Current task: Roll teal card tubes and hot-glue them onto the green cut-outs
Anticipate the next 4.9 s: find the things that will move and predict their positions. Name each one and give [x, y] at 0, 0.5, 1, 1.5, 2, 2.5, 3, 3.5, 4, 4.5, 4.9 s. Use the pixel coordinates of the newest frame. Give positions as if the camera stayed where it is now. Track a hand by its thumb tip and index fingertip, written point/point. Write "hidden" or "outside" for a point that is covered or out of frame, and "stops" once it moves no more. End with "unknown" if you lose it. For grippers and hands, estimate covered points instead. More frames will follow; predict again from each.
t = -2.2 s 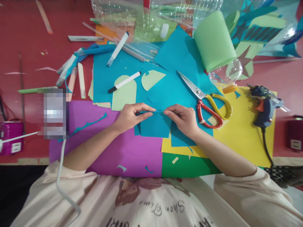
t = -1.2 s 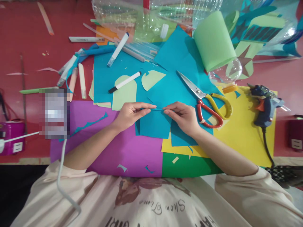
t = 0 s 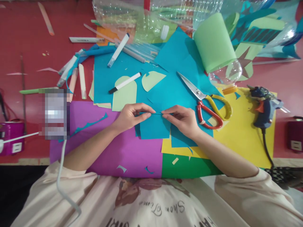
small teal card for a tube: [155, 125] [153, 126] [154, 125] [156, 123] [156, 122] [159, 122] [162, 123] [165, 135] [166, 122] [166, 115] [168, 115]
left hand: [152, 114]/[155, 114] [156, 116]/[156, 116] [156, 116]/[156, 117] [155, 113]/[158, 113] [154, 113]/[157, 113] [154, 114]/[155, 114] [156, 122]/[158, 118] [155, 156]/[173, 115] [159, 146]/[164, 108] [160, 138]/[162, 103] [162, 135]/[163, 103]
right hand: [162, 115]/[160, 116] [159, 119]/[157, 120] [159, 117]/[157, 118] [160, 113]/[160, 117] [160, 112]/[160, 113] [159, 114]/[159, 113] [160, 114]/[164, 118] [161, 127]/[158, 127] [172, 116]/[161, 123] [164, 107]/[164, 114] [158, 116]/[168, 119]

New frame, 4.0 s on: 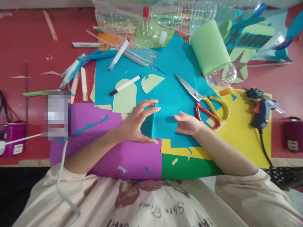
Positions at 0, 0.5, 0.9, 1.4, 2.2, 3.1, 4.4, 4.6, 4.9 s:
small teal card for a tube: [165, 122] [165, 116] [167, 116] [166, 116] stops
left hand: [158, 146]/[163, 109] [160, 139]/[162, 105] [162, 136]/[162, 105] [164, 138]/[163, 108] [164, 142]/[165, 106] [162, 138]/[163, 103] stops
right hand: [170, 117]/[161, 124] [163, 109]/[163, 115] [158, 117]/[167, 120] [153, 122]/[159, 121] [155, 122]/[155, 124] unknown

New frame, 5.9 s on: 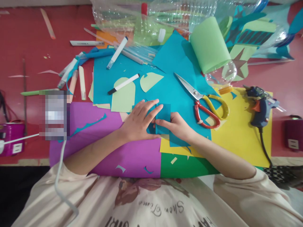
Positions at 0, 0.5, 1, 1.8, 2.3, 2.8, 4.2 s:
small teal card for a tube: [163, 118] [162, 118] [162, 119] [161, 119] [161, 118] [161, 119] [161, 110]
left hand: [163, 139]/[164, 106] [162, 134]/[164, 105] [161, 135]/[165, 107] [163, 141]/[164, 105] [162, 139]/[164, 106] [162, 137]/[165, 106] [162, 111]/[154, 111]
right hand: [153, 120]/[159, 128] [153, 120]/[160, 126] [151, 120]/[167, 126] [153, 121]/[151, 126] [153, 120]/[164, 129] [156, 115]/[167, 127] [152, 119]/[167, 122]

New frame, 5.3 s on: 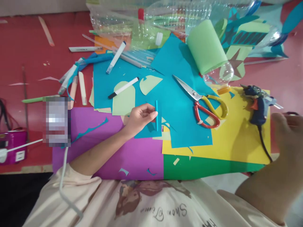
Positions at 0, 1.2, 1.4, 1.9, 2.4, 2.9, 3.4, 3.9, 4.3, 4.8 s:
small teal card for a tube: [157, 115] [154, 111] [155, 112] [156, 112] [157, 112] [157, 113] [157, 112] [156, 111] [155, 109] [153, 107]
blue hot glue gun: [260, 102] [196, 92] [196, 96] [193, 101] [192, 101] [192, 101] [191, 102] [190, 103] [189, 104] [187, 106]
left hand: [161, 114]/[154, 114] [159, 109]/[150, 111] [158, 110]/[151, 111] [158, 111]/[153, 113] [159, 112]/[153, 113] [159, 112]/[153, 113] [158, 110]/[153, 113] [158, 109]/[151, 111] [157, 108]/[150, 110] [157, 106]/[148, 109]
right hand: [259, 113]/[271, 123] [192, 104]/[188, 105] [187, 107]/[187, 111] [182, 110]/[185, 116] [182, 110]/[185, 116] [182, 110]/[186, 117] [181, 111]/[186, 118] [180, 112]/[187, 118] [178, 113]/[187, 119] [177, 115]/[185, 120]

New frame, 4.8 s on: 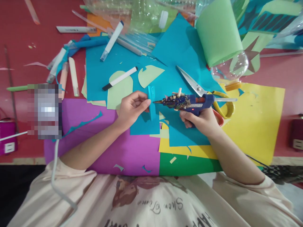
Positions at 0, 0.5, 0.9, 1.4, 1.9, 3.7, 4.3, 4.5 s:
small teal card for a tube: [151, 103] [150, 100] [148, 99] [146, 96] [143, 93] [143, 94] stops
blue hot glue gun: [189, 103] [188, 104] [187, 105] [186, 106] [186, 107] [271, 108] stops
plastic bottle wrapped in green paper: [220, 36] [220, 36] [220, 36] [220, 36] [220, 36] [220, 36] [188, 28] [179, 29]
left hand: [156, 101]/[146, 104] [152, 99]/[145, 102] [150, 96]/[144, 99] [147, 93]/[141, 96] stops
right hand: [178, 113]/[186, 118] [177, 115]/[184, 118] [176, 115]/[185, 118] [175, 116]/[182, 115] [174, 116]/[183, 117] [253, 84]/[272, 70] [197, 63]/[210, 21] [187, 42]/[201, 7]

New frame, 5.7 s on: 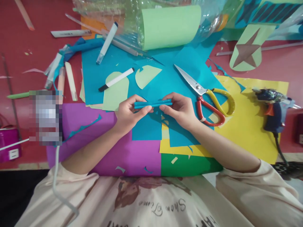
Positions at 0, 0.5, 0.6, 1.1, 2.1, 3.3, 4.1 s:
left hand: [153, 108]/[146, 106] [153, 107]/[149, 105] [153, 108]/[151, 105] [157, 109]/[151, 107] [153, 107]/[153, 103] stops

